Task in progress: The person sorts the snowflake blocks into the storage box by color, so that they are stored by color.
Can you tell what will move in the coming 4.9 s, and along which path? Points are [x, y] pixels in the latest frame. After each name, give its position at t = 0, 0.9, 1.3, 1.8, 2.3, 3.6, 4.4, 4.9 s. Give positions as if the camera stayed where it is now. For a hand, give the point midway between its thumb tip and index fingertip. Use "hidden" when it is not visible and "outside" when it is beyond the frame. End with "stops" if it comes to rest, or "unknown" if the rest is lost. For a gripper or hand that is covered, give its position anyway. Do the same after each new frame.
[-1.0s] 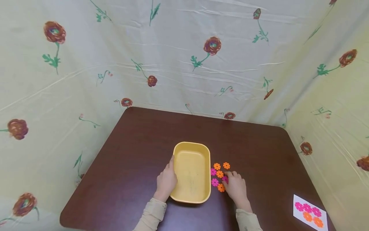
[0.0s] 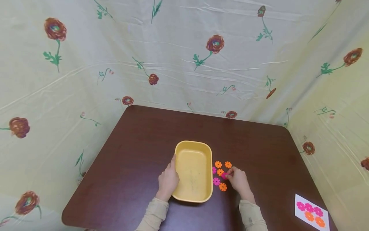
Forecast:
pink snowflake block: [225, 175] [197, 150] [185, 151] [182, 155] stops
right hand: [221, 175] [193, 148] [183, 150] [179, 154] [179, 154] [229, 170] [228, 183] [228, 181]

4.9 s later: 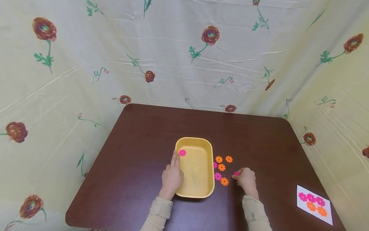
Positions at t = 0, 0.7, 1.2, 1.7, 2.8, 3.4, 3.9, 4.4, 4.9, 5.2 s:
pink snowflake block: [237, 173] [216, 141] [193, 141] [190, 147] [189, 153] stops
right hand: [228, 176] [209, 141] [188, 139] [185, 146] [186, 153] [187, 148] [198, 134] [214, 144] [208, 161] [207, 164]

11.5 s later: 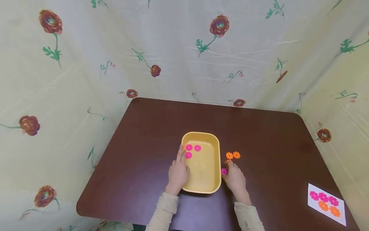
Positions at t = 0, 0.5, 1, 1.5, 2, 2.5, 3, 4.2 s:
pink snowflake block: [224, 171] [225, 169] [232, 152] [210, 138] [198, 142] [196, 149] [197, 155] [199, 157]
right hand: [217, 168] [217, 170] [222, 150] [203, 138] [193, 142] [190, 147] [191, 153] [208, 136]

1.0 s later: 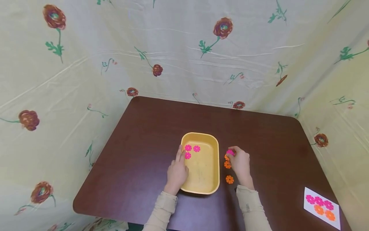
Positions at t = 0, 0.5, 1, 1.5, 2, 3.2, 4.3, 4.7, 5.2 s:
pink snowflake block: [231, 153] [210, 138] [198, 142] [195, 149] [195, 156] stops
right hand: [221, 151] [203, 138] [192, 142] [190, 147] [191, 153] [207, 136] [231, 152] [231, 155] [232, 149]

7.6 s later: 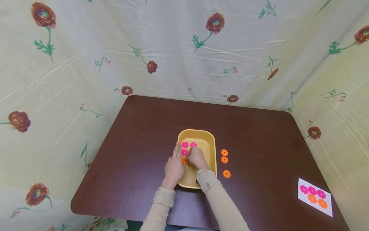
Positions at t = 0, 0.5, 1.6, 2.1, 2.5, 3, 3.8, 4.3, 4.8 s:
orange snowflake block: [224, 153] [224, 153] [224, 153] [226, 147] [226, 147] [216, 132] [198, 140] [194, 152] [194, 157]
right hand: [181, 158] [181, 159] [218, 144] [220, 146] [220, 143] [210, 128] [193, 136] [190, 149] [191, 153]

